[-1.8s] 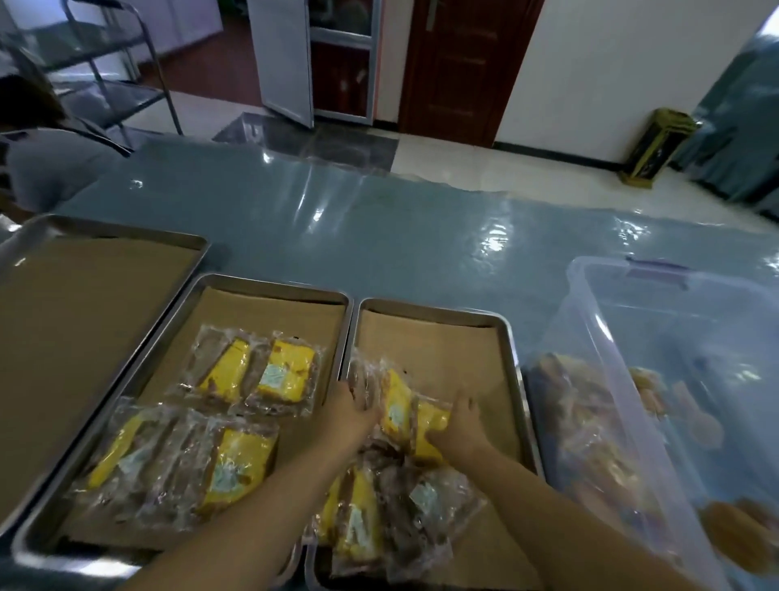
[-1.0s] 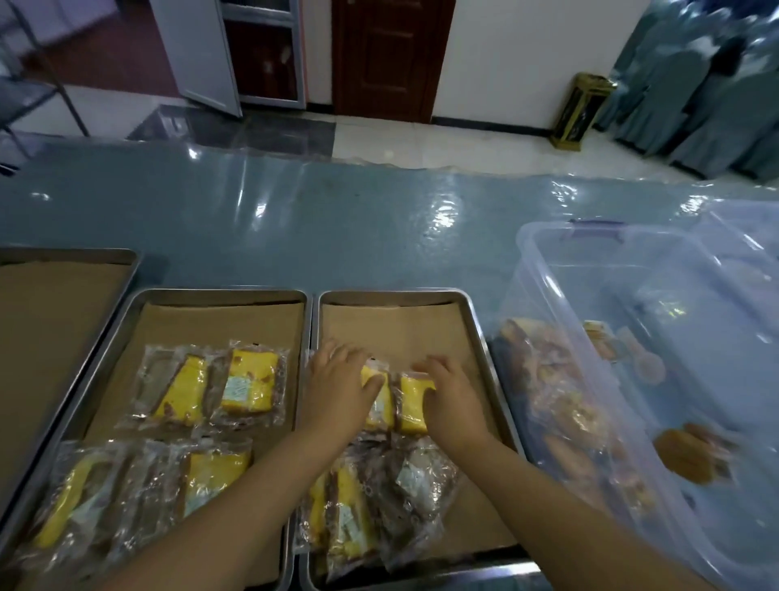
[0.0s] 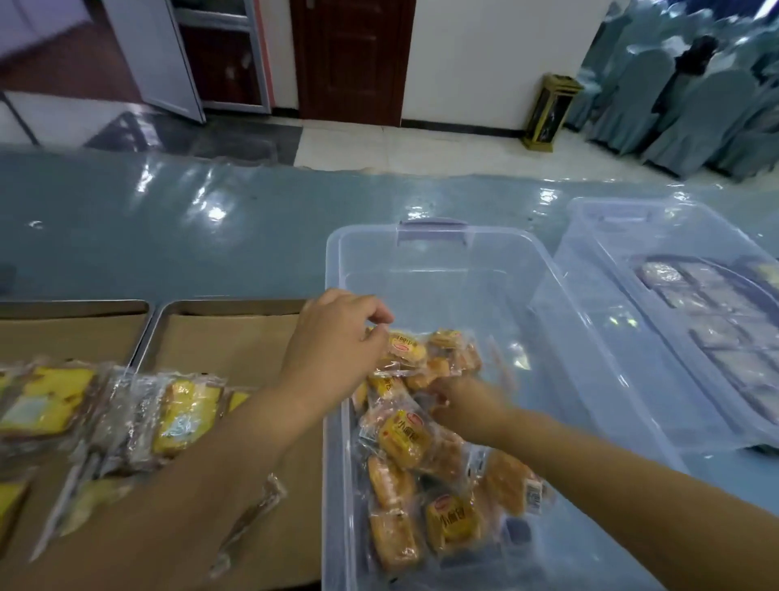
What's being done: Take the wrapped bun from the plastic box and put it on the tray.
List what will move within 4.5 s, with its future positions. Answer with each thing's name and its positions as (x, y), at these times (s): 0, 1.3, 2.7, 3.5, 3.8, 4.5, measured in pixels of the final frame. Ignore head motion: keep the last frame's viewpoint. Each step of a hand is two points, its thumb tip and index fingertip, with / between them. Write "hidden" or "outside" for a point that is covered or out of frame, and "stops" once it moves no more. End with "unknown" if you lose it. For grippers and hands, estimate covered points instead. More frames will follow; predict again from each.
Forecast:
wrapped bun with yellow label: (403, 351) (417, 372) (400, 273) (289, 272) outside outside
wrapped bun with yellow label: hidden hidden (430, 361) (418, 294) (121, 249) outside
left hand: (387, 320)/(396, 319) (372, 323)/(387, 317) (393, 293)/(377, 274) (330, 274)/(308, 263) (67, 330)/outside outside
right hand: (432, 405)/(429, 398) (409, 373)/(424, 356) (433, 365)/(438, 360) (413, 318)/(415, 302) (114, 290)/(116, 264) outside

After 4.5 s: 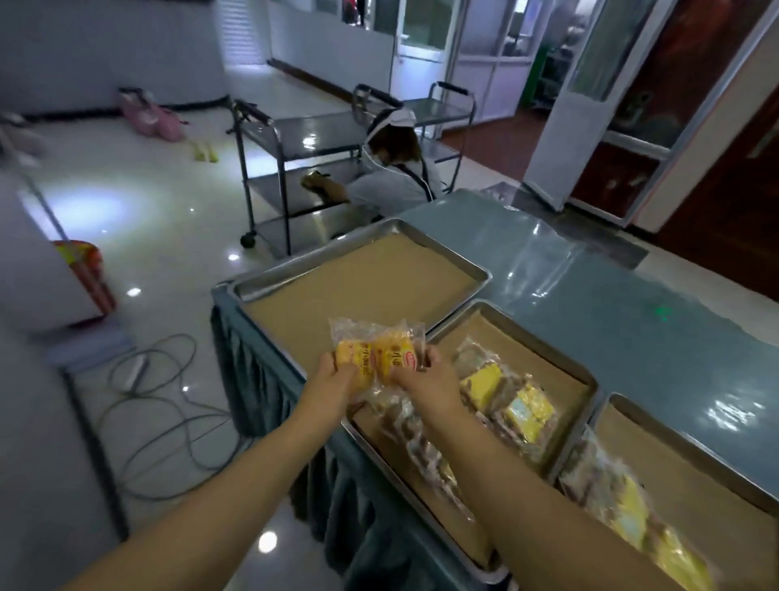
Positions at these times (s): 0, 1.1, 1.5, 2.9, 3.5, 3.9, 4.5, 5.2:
wrapped bun with yellow label: (354, 361) (325, 293) (310, 283) hidden hidden hidden hidden hidden
wrapped bun with yellow label: (396, 355) (350, 291) (339, 287) hidden hidden hidden hidden hidden
left hand: (350, 360)/(352, 357) (323, 322)/(319, 295) (324, 305)/(328, 286) outside outside outside outside outside
right hand: (388, 373)/(400, 353) (347, 327)/(370, 299) (354, 320)/(370, 300) outside outside outside outside outside

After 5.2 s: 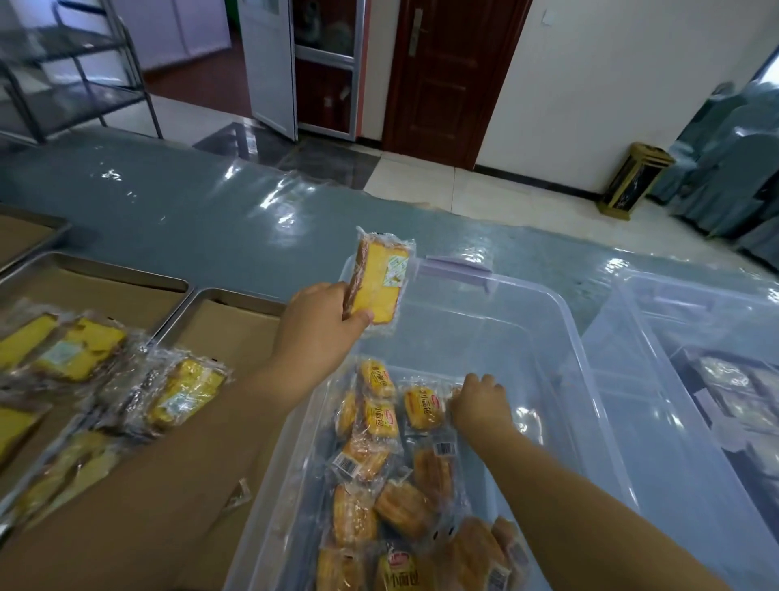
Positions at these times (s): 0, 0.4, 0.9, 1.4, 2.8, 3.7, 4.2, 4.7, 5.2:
wrapped yellow sandwich with pale sachet: (380, 280) (380, 282) (381, 281) (382, 282) (270, 226) outside outside outside outside
bunch of small wrapped buns: (424, 407) (436, 400) (420, 400) (377, 389) (375, 265) outside outside outside outside
left hand: (370, 306)/(355, 312) (370, 306)/(360, 310) (370, 307)/(360, 310) (369, 308)/(359, 313) (267, 261)/(260, 249) outside outside outside outside
right hand: (459, 399)/(469, 388) (455, 390)/(464, 385) (409, 415)/(437, 381) (367, 383)/(394, 364) (373, 286)/(391, 253) outside outside outside outside

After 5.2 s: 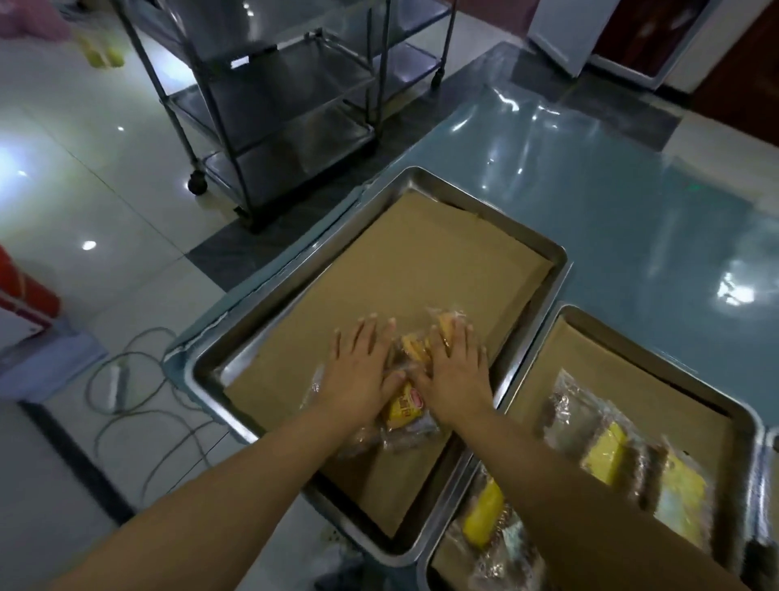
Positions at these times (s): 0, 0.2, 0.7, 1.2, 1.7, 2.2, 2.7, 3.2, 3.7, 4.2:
left hand: (404, 363)/(388, 313) (400, 358)/(399, 309) (494, 381)/(517, 349) outside unknown
right hand: (411, 363)/(435, 324) (399, 366)/(435, 324) (573, 427)/(586, 393) outside unknown

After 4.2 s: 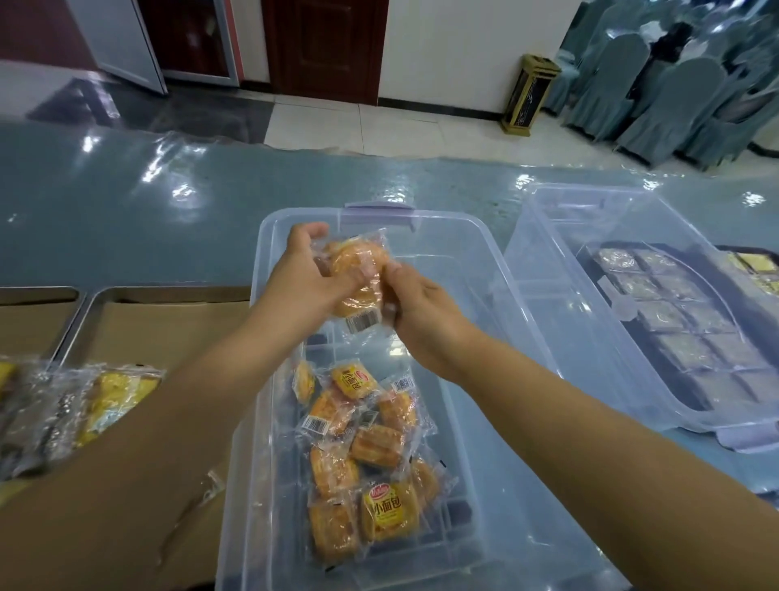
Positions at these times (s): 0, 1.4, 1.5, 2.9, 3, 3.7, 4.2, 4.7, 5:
wrapped golden bun with barcode: (357, 278) (321, 272) (317, 266) (286, 233) (262, 231) outside outside outside outside
bunch of wrapped golden buns: (375, 394) (342, 375) (344, 379) (346, 293) (347, 263) outside outside outside outside
left hand: (371, 263)/(328, 219) (339, 278)/(308, 236) (333, 274)/(302, 233) (310, 250)/(268, 210) (288, 243)/(239, 207) outside outside outside outside
right hand: (387, 263)/(362, 287) (339, 369)/(363, 355) (338, 377)/(362, 369) (342, 312)/(354, 278) (335, 285)/(357, 240) outside outside outside outside

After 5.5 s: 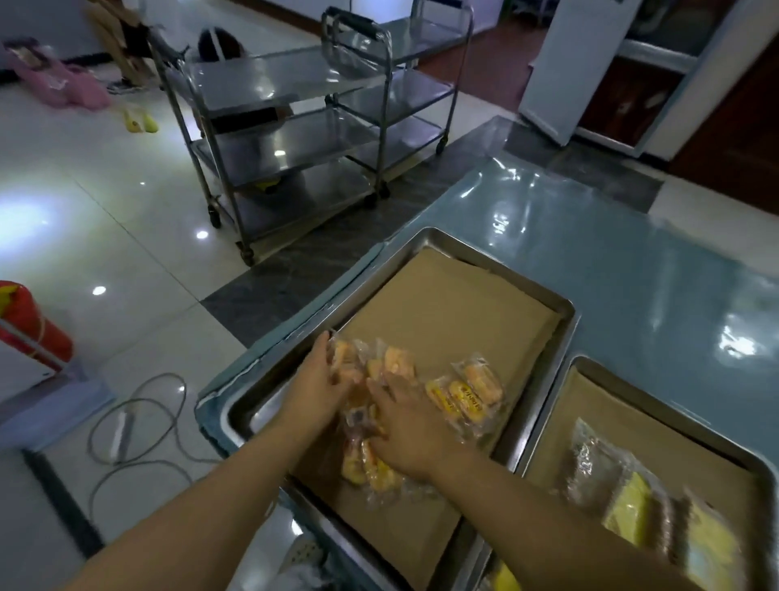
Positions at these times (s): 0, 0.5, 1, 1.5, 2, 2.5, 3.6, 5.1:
wrapped golden bun with barcode: (347, 364) (353, 402) (336, 359) (336, 359) hidden hidden hidden hidden
left hand: (360, 375)/(340, 335) (358, 378)/(367, 348) (471, 401)/(495, 380) outside unknown
right hand: (362, 435)/(367, 374) (358, 421)/(384, 365) (483, 472)/(488, 451) outside unknown

